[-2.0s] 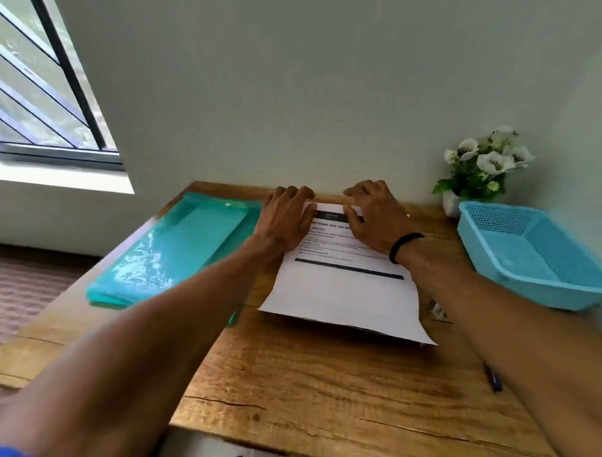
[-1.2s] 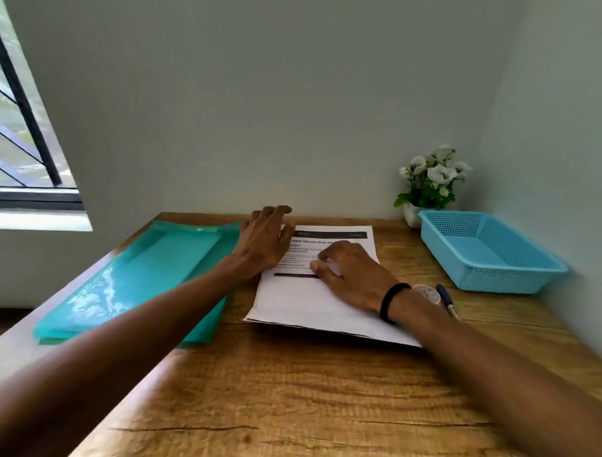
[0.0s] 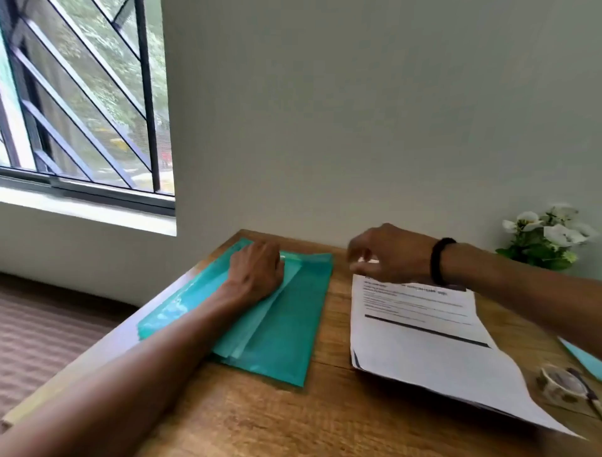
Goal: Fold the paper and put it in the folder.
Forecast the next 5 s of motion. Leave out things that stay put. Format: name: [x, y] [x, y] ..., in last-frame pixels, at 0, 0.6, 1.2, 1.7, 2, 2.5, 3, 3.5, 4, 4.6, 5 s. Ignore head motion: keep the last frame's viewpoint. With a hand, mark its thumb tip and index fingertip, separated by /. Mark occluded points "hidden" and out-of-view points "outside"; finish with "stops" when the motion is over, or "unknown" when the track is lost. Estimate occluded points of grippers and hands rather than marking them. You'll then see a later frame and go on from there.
white printed paper sheet: [423, 335] [423, 335] [423, 335] [423, 335] [423, 335] [423, 335] [423, 335] [416, 336] [429, 332] [434, 324] [430, 341]
teal plastic folder: [240, 316] [247, 316] [247, 315] [246, 324] [234, 347] [228, 349] [190, 311] stops
stack of white envelopes: [256, 313] [256, 313] [252, 303] [242, 299] [262, 264] [266, 266] [264, 260] stops
left hand: [280, 259]/[272, 263] [277, 257]/[273, 232] [279, 261]/[248, 220] [272, 273]/[235, 238] [264, 283]/[229, 248] [276, 259]/[248, 245] [351, 260]/[348, 273] [369, 275]/[365, 256] [363, 267]/[356, 264] [363, 254]/[360, 248] [365, 270]/[371, 265]
right hand: [349, 265]/[349, 260] [298, 263]/[293, 252] [285, 255]/[286, 252] [282, 249]/[282, 239] [296, 222]/[293, 214] [293, 220]/[301, 203] [431, 284]/[444, 265] [435, 316]/[437, 299] [459, 298]/[479, 264] [479, 284]/[487, 269] [488, 294]/[488, 284]

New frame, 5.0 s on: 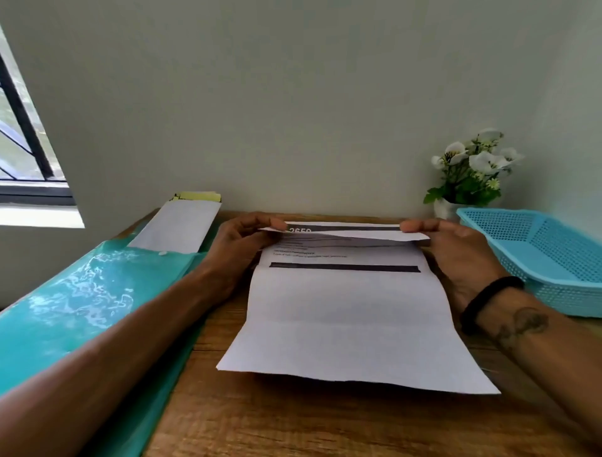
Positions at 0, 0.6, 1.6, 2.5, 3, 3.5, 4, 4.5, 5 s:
white printed paper sheet: [346, 302] [326, 288] [336, 255] [330, 241] [332, 220] [330, 238] [333, 231] [333, 256] [326, 255]
left hand: [279, 234]/[283, 227] [259, 213]/[273, 199] [268, 232]/[277, 230] [286, 229]/[266, 199] [272, 229]/[280, 223] [275, 207]/[279, 212] [286, 214]/[287, 209] [324, 223]/[318, 223] [292, 214]/[268, 236]
right hand: [409, 238]/[406, 227] [374, 258]/[378, 228] [387, 244]/[390, 228] [387, 242]/[399, 218] [393, 245]/[393, 235] [385, 248]/[389, 231] [376, 246]/[374, 230] [364, 256]/[360, 239] [373, 254]/[372, 230]

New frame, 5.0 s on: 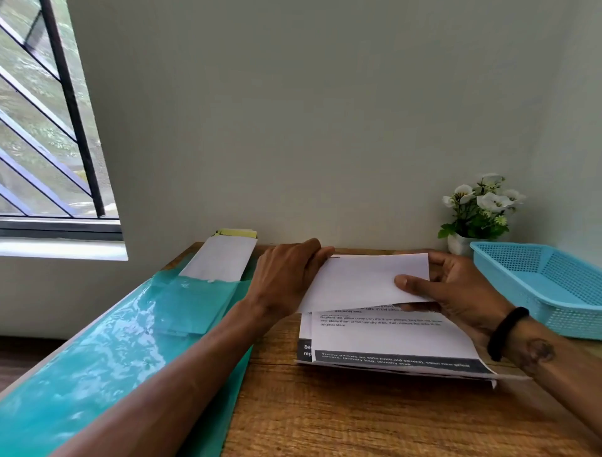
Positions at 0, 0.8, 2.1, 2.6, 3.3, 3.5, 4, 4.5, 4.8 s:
white printed paper sheet: [362, 281] [362, 303] [338, 301] [338, 301] [338, 301] [338, 301] [349, 306] [378, 283] [384, 282]
white envelope with yellow flap: hidden hidden [225, 246] [244, 199] [263, 209] [264, 226] [224, 270] [196, 262] [215, 271]
left hand: [329, 247]/[309, 266] [267, 242]/[256, 234] [244, 250]/[190, 222] [254, 258]/[187, 219] [282, 247]/[243, 178] [288, 256]/[257, 188] [284, 220]/[275, 236] [276, 229]/[257, 250] [288, 222]/[267, 252]
right hand: [401, 281]/[399, 260] [396, 293]/[405, 266] [240, 242]/[243, 237] [281, 164]/[283, 162] [295, 197]/[301, 194] [284, 237]/[290, 235] [358, 322]/[355, 291] [377, 263]/[374, 255] [384, 267]/[377, 249]

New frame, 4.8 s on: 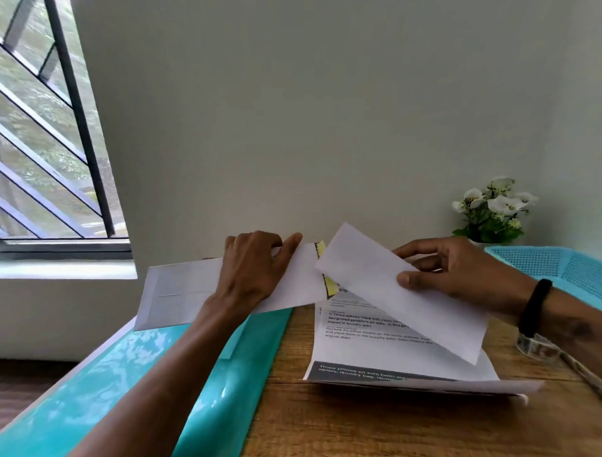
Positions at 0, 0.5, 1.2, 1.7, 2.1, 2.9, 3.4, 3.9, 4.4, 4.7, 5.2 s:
white printed paper sheet: [400, 292] [415, 298] [420, 313] [430, 309] [435, 314] [390, 256] [394, 266] hidden hidden hidden hidden
white envelope with yellow flap: [226, 286] [239, 292] [263, 289] [281, 286] [290, 280] [270, 264] [284, 270] [304, 273] [310, 273] [310, 273] [327, 268]
left hand: [297, 234]/[277, 266] [308, 236]/[284, 271] [320, 238]/[292, 270] [355, 328]/[349, 246] [350, 324]/[357, 250] [339, 289]/[328, 224] [355, 297]/[350, 230] [371, 298]/[372, 229] [381, 297]/[382, 229] [381, 297]/[380, 226] [405, 304]/[394, 232]
right hand: [399, 276]/[391, 258] [407, 275]/[406, 261] [405, 288]/[395, 280] [409, 280]/[401, 272] [405, 286]/[400, 272] [426, 265]/[434, 252] [408, 278]/[409, 268] [398, 284]/[398, 275] [395, 284]/[383, 269] [408, 284]/[382, 283] [411, 260]/[394, 252]

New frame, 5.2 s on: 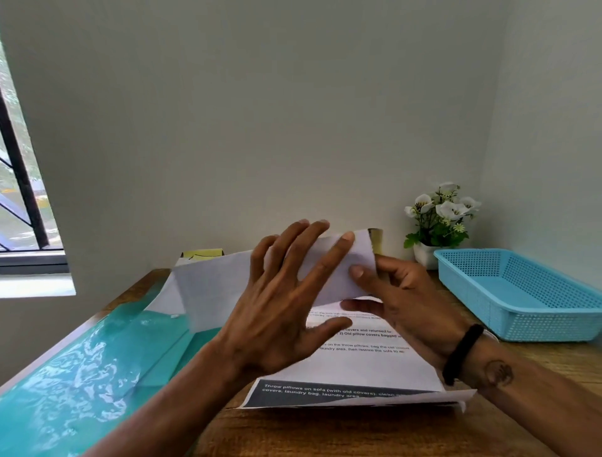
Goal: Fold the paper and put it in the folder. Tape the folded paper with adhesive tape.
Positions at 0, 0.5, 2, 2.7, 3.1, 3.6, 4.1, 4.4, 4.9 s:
white envelope with yellow flap: [273, 280] [338, 245] [353, 384] [323, 391] [320, 395] [356, 404] [363, 410] [363, 419] [363, 419]
small roll of tape: hidden hidden hidden hidden hidden hidden [479, 354] [434, 334] [365, 320]
left hand: [350, 314]/[339, 241] [396, 410]/[409, 348] [332, 276]/[347, 286] [344, 270]/[333, 280] [321, 276]/[327, 293] [324, 303]/[309, 290] [345, 315]/[333, 313] [357, 325]/[350, 292] [367, 336]/[361, 305]
right hand: [358, 268]/[342, 260] [395, 256]/[393, 243] [367, 265]/[355, 292] [364, 280]/[356, 271] [353, 276]/[345, 268] [361, 300]/[364, 293] [476, 355]/[476, 332] [440, 343]/[434, 326] [388, 329]/[384, 291]

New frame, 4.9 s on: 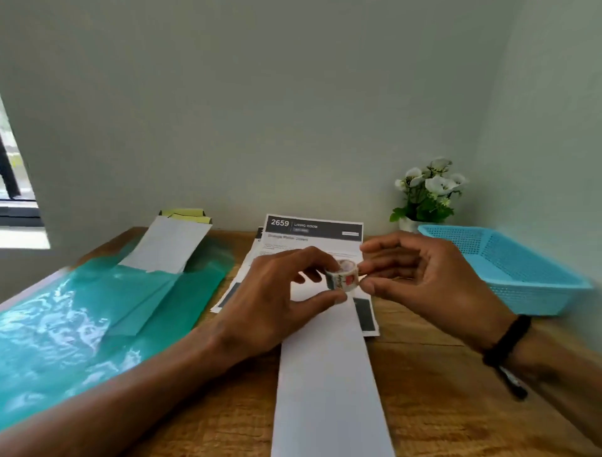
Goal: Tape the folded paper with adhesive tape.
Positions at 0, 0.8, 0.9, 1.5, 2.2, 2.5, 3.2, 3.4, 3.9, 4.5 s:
white envelope with yellow flap: [327, 372] [327, 372] [327, 372] [327, 372] [327, 372] [327, 372] [327, 372] [327, 372] [332, 332] [300, 185]
small roll of tape: [343, 276] [352, 281] [353, 279] [388, 250] [409, 271] [406, 273] [395, 268] [395, 268] [395, 268] hidden
small piece of tape: hidden hidden hidden hidden hidden [413, 269] [393, 263] [377, 241] [379, 234] [380, 153]
left hand: [345, 295]/[343, 266] [349, 305]/[350, 281] [351, 302]/[348, 281] [392, 255]/[375, 243] [405, 276]/[394, 267] [399, 271]/[392, 273] [353, 231]/[339, 225] [322, 243]/[304, 241] [321, 274]/[319, 272] [336, 250]/[321, 239]
right hand: [367, 290]/[366, 253] [366, 286]/[368, 257] [368, 285]/[369, 257] [406, 251]/[412, 230] [414, 266]/[418, 247] [413, 273]/[418, 259] [397, 263]/[404, 236] [361, 302]/[376, 227] [351, 303]/[376, 218] [341, 178]/[397, 135]

